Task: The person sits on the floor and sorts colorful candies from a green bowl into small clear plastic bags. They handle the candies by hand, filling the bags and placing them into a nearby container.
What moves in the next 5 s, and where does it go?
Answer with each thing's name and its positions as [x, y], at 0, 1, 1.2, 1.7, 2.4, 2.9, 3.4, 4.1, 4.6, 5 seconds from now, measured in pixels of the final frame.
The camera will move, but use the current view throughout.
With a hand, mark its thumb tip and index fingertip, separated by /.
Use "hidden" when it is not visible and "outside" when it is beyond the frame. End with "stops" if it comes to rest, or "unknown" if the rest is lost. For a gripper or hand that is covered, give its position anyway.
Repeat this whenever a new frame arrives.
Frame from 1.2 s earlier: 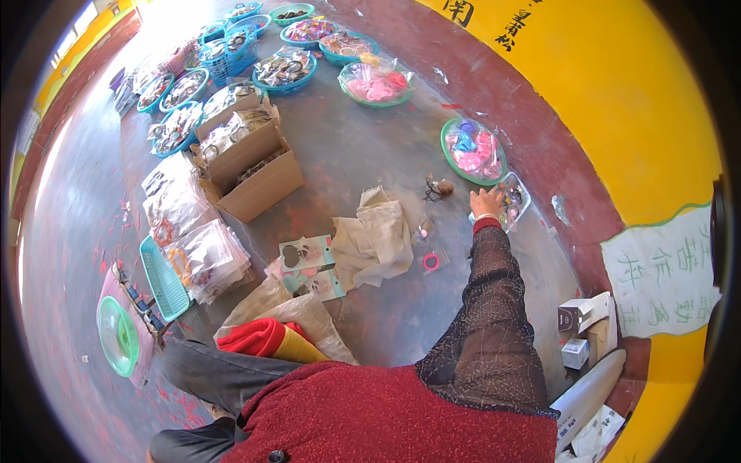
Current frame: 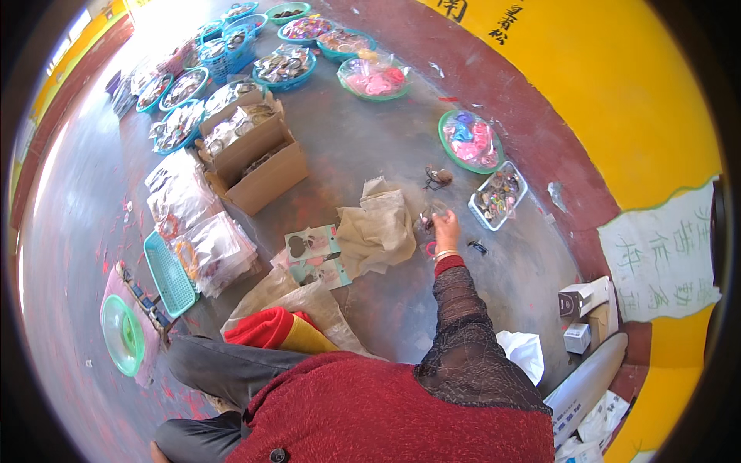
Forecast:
green bowl of bagged pink and multicolored items: [374, 79] [374, 79] [374, 79] [374, 79] [374, 79] [374, 79] [374, 79] [369, 76] [369, 78] [364, 117]
left hand: [169, 439]/[164, 435] [168, 437]/[163, 432] [165, 438]/[161, 434] [162, 446]/[167, 441] [162, 448]/[168, 444] [258, 342]/[260, 328] [308, 337]/[308, 299] [310, 342]/[309, 304] [308, 338]/[308, 306] [306, 338]/[309, 303]
right hand: [434, 213]/[441, 211] [492, 198]/[496, 202] [495, 198]/[499, 201] [416, 201]/[418, 200] [278, 329]/[270, 306] [283, 322]/[276, 304] [352, 185]/[352, 179] [365, 116]/[373, 103] [369, 111]/[373, 104] [364, 158]/[368, 152]

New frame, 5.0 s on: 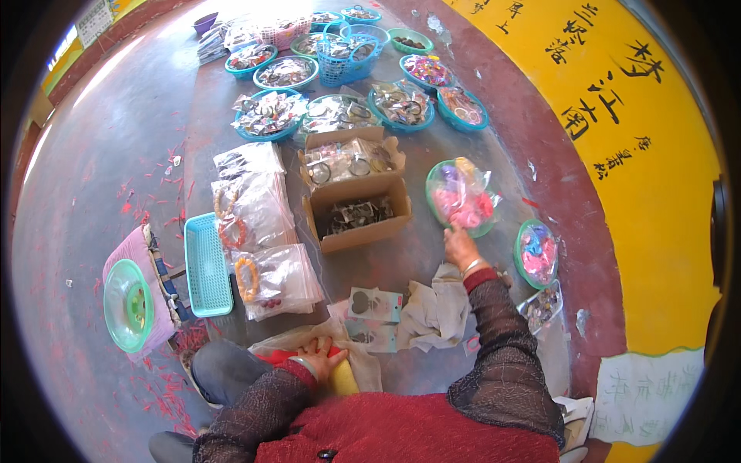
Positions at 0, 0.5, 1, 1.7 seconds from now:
green bowl of bagged pink and multicolored items: [462, 197] [431, 258] [439, 241] [424, 267]
left hand: [331, 382]/[345, 350] [330, 380]/[338, 354] [182, 422]/[180, 412] [126, 364]/[129, 355]
right hand: [444, 234]/[448, 228] [421, 299]/[426, 284] [453, 267]/[450, 267] [454, 299]/[456, 296]

